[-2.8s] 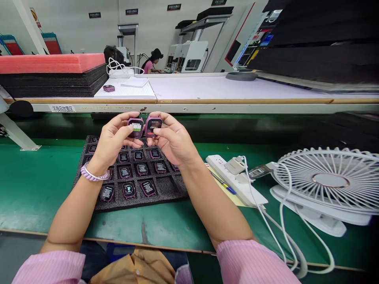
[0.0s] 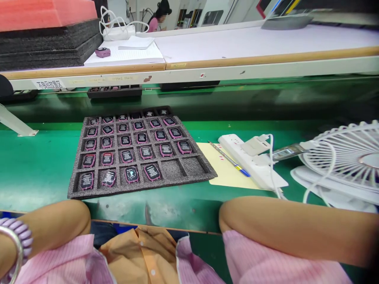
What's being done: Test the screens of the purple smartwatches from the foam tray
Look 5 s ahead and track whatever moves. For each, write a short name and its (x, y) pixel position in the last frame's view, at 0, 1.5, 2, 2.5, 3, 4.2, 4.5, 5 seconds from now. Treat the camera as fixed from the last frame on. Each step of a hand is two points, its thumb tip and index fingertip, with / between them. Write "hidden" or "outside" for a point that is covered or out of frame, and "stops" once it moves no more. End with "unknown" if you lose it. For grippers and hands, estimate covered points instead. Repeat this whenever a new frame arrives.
purple smartwatch: hidden hidden hidden (124, 87) (144, 91) (144, 94) (139, 81) outside
purple smartwatch: hidden hidden hidden hidden (178, 88) (176, 91) (168, 76) hidden

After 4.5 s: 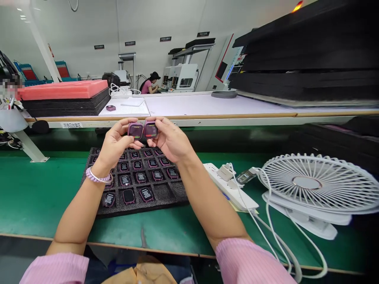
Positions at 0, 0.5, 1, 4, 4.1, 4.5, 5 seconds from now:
purple smartwatch: (136, 131) (121, 100) (115, 110) hidden hidden (149, 162) (164, 175)
purple smartwatch: (150, 130) (143, 100) (136, 112) hidden (210, 132) (163, 166) (184, 176)
left hand: (137, 138)/(136, 120) (131, 113)/(122, 84) (125, 120)/(115, 93) unknown
right hand: (154, 119)/(147, 121) (139, 112)/(137, 86) (135, 127)/(129, 96) unknown

